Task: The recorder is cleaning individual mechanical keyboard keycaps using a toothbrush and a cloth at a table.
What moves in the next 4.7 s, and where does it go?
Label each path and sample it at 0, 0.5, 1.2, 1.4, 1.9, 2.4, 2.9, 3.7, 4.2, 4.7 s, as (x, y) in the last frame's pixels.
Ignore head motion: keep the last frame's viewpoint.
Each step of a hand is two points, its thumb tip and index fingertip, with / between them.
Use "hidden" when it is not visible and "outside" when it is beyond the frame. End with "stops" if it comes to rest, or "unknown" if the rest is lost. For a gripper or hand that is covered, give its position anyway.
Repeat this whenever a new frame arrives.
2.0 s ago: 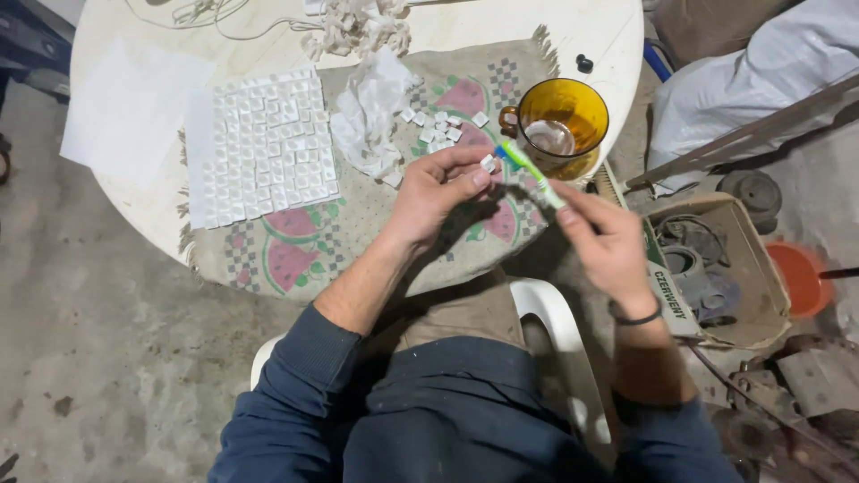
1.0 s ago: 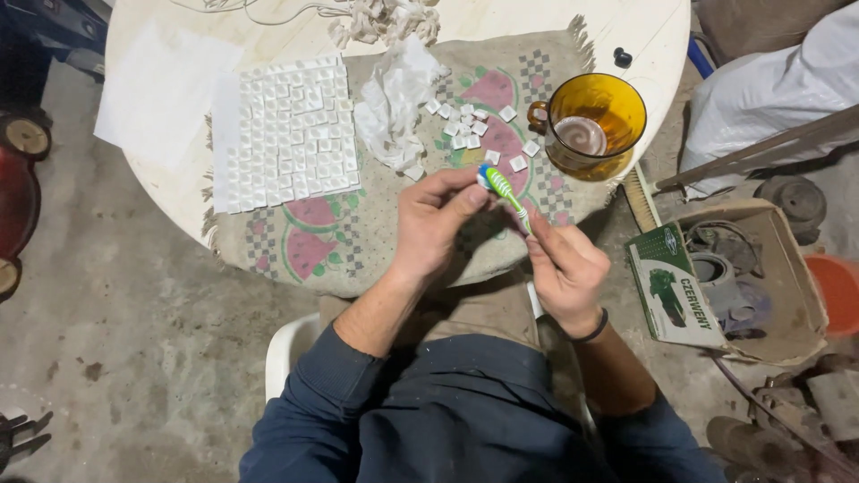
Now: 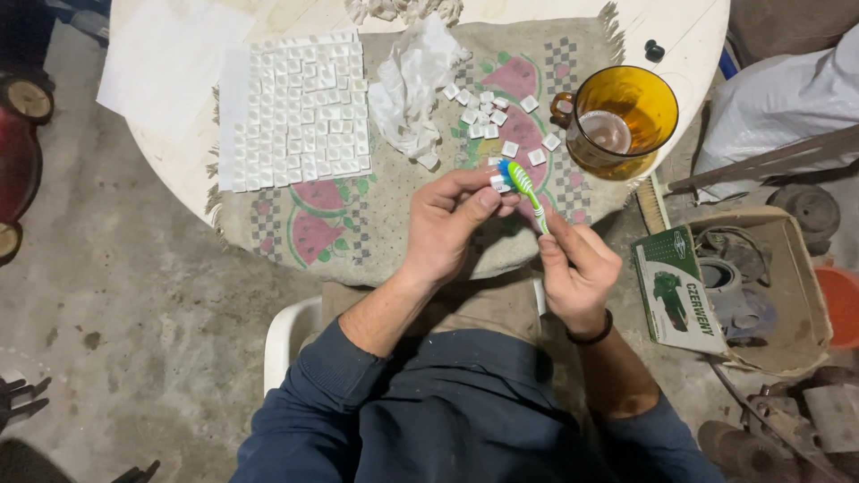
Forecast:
green toothbrush: (538, 212) (524, 224) (519, 239) (520, 235) (518, 235) (512, 239) (514, 234) (501, 251) (486, 245) (494, 239)
white keycap: (499, 182) (488, 173) (476, 205) (492, 219) (481, 212) (462, 207) (460, 207) (457, 216) (440, 189) (448, 192)
left hand: (485, 193)/(492, 173) (479, 191)/(482, 170) (482, 221)/(483, 192) (486, 228)/(483, 205) (479, 222)/(483, 197) (458, 217)/(466, 185) (457, 222)/(464, 187) (460, 223)/(454, 211) (442, 198)/(442, 180) (446, 204)/(452, 184)
right hand: (543, 239)/(548, 215) (534, 247)/(538, 227) (529, 256)/(529, 233) (528, 254)/(530, 230) (526, 255)/(528, 232) (521, 256)/(522, 235) (525, 258)/(527, 238) (519, 264)/(519, 242) (501, 263)/(500, 238) (507, 263)/(506, 237)

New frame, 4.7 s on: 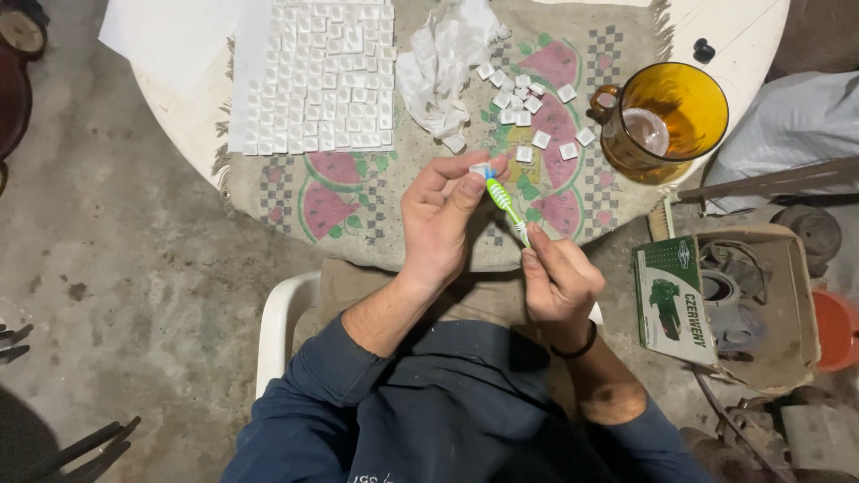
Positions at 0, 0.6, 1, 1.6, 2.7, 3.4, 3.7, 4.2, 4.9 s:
green toothbrush: (518, 225) (521, 233) (515, 231) (520, 228) (522, 234) (528, 246) (536, 247) (536, 252) (529, 255)
white keycap: (479, 170) (477, 194) (464, 201) (472, 188) (463, 198) (457, 218) (455, 214) (449, 228) (444, 226)
left hand: (477, 183)/(483, 162) (470, 192)/(483, 167) (463, 207)/(454, 150) (464, 207)/(457, 184) (464, 210)/(443, 170) (457, 226)/(450, 185) (452, 223)/(440, 180) (449, 235)/(447, 169) (444, 235)/(446, 175)
right hand: (528, 251)/(532, 225) (531, 253)/(532, 227) (526, 252)/(527, 227) (525, 250)/(527, 223) (526, 254)/(528, 232) (543, 253)/(533, 242) (547, 256)/(543, 246) (546, 267)/(542, 247) (535, 268)/(532, 251)

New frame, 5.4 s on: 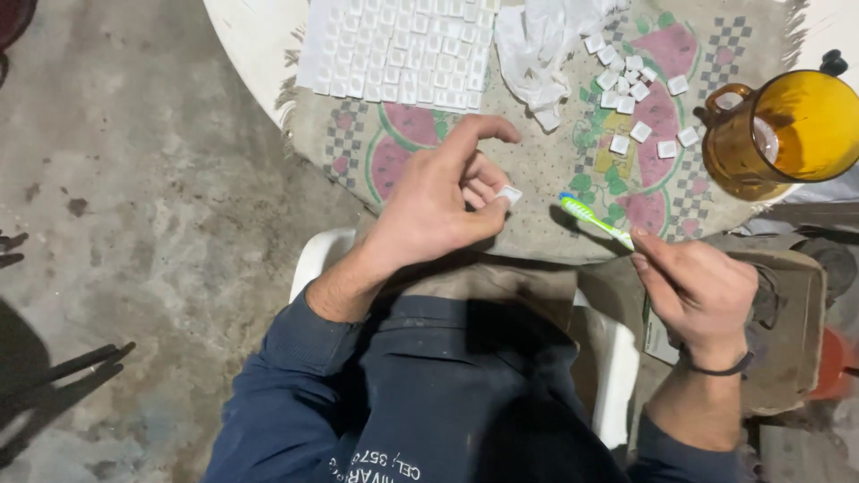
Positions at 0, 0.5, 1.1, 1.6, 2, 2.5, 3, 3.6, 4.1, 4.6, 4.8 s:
green toothbrush: (619, 235) (631, 208) (646, 173) stops
white cleaning cloth: (544, 51) (544, 51) (609, 55) (589, 236) (569, 292) (511, 279) (533, 289) (541, 302) (545, 286) (522, 281) (524, 291)
white keycap: (509, 196) (513, 170) (514, 161) hidden hidden hidden hidden hidden hidden hidden hidden
left hand: (502, 199)/(511, 135) (509, 184)/(509, 151) (505, 178)/(502, 150) (558, 232)/(561, 201) (535, 284)/(574, 248) (500, 256)/(507, 235) (505, 277)/(513, 253) (522, 287)/(531, 248) (518, 274)/(522, 248) (512, 268)/(515, 244) (513, 272)/(516, 251)
right hand: (644, 252)/(647, 233) (593, 97)/(601, 42) (632, 87)/(634, 66) (576, 247)/(584, 211) (581, 268)/(583, 244) (544, 278)/(545, 246) (532, 273)/(547, 250) (526, 274)/(547, 261) (534, 263)/(557, 249) (529, 257)/(547, 246) (533, 260)/(548, 249)

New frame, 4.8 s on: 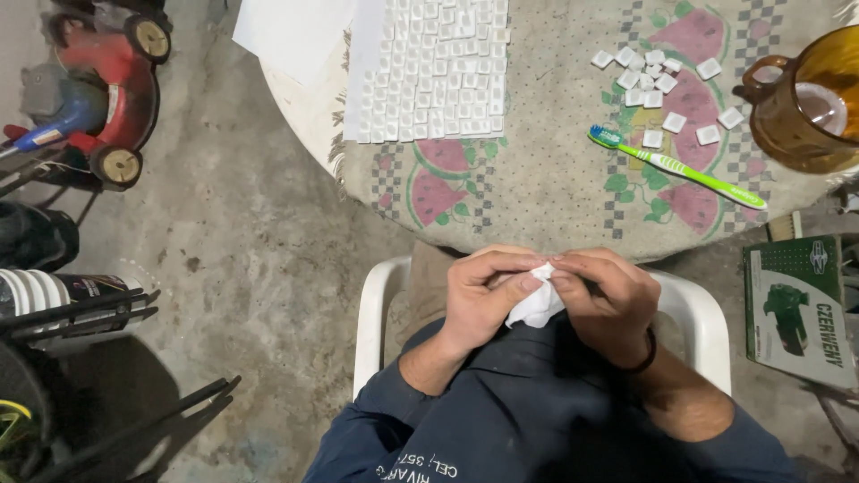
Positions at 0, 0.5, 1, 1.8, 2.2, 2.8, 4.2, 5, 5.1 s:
white cleaning cloth: (537, 299) (533, 296) (537, 299) (536, 254) (530, 270) (533, 280) (546, 262) (533, 265) (532, 266)
left hand: (533, 282)/(534, 262) (527, 276)/(532, 261) (533, 278)/(537, 267) (528, 274)/(527, 229) (513, 267)/(517, 244) (530, 286)/(531, 252) (526, 281)/(513, 230) (511, 258)/(511, 246) (507, 252)/(508, 241)
right hand: (553, 270)/(564, 258) (555, 267)/(563, 259) (554, 273)/(558, 262) (549, 272)/(558, 248) (546, 286)/(556, 260) (557, 280)/(552, 269) (563, 248)/(556, 246) (553, 251)/(543, 255) (550, 249)/(542, 246)

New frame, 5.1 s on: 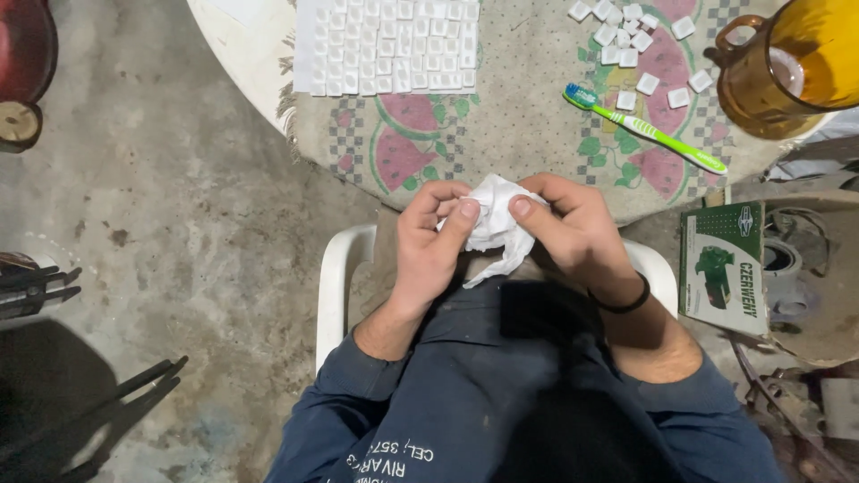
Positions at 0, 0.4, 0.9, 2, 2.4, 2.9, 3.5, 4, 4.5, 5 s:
white cleaning cloth: (498, 221) (480, 181) (468, 190) (499, 147) stops
white keycap: hidden hidden hidden (564, 165) (386, 5) outside (328, 2) hidden hidden hidden
left hand: (471, 207)/(471, 196) (448, 191)/(449, 178) (444, 193)/(444, 179) (421, 158)/(412, 118) (464, 280)/(471, 261) (463, 248)/(461, 252) (466, 252)/(465, 249) (467, 253)/(468, 247) (463, 252)/(462, 252) (464, 255)/(467, 256)
right hand: (517, 203)/(508, 201) (517, 225)/(512, 219) (489, 230)/(472, 223) (564, 179)/(584, 154) (390, 21)/outside outside outside (345, 3)/outside (355, 7)/(340, 1) outside/(338, 6)

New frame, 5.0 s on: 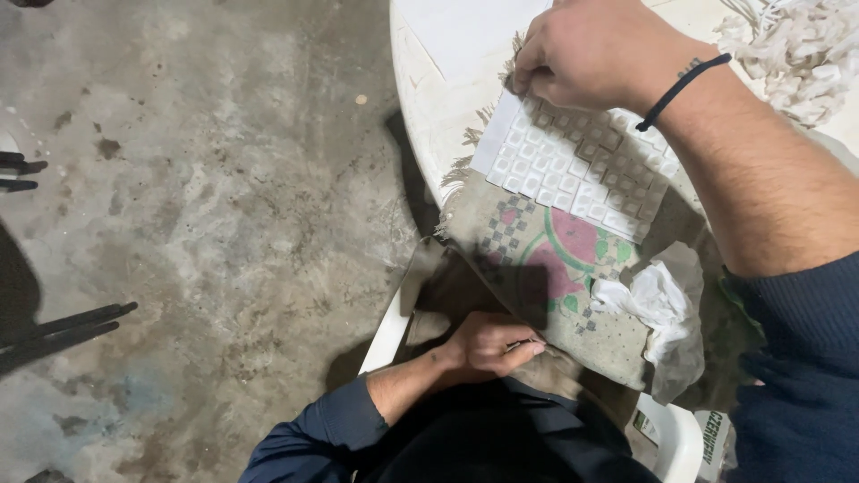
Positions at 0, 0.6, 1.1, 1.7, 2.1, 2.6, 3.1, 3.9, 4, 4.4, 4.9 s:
green toothbrush: (750, 312) (750, 312) (750, 312) (750, 312) (750, 312) (777, 337) (840, 369) outside outside outside (765, 341)
white cleaning cloth: (662, 311) (662, 311) (662, 311) (747, 360) (831, 295) outside outside stops
white keycap: (792, 212) (792, 212) (792, 212) (792, 212) (792, 212) (792, 212) (763, 267) (715, 353) (701, 352) (711, 298) (742, 291)
left hand: (538, 349)/(536, 347) (542, 356)/(545, 344) (561, 386)/(581, 371) (750, 345)/(793, 344) unknown
right hand: (541, 83)/(524, 81) (593, 82)/(586, 56) (687, 343)/(700, 315) (757, 423)/(784, 395) (794, 386)/(804, 357) (804, 335)/(811, 318) (844, 385)/outside outside outside outside (763, 375)/(803, 364)

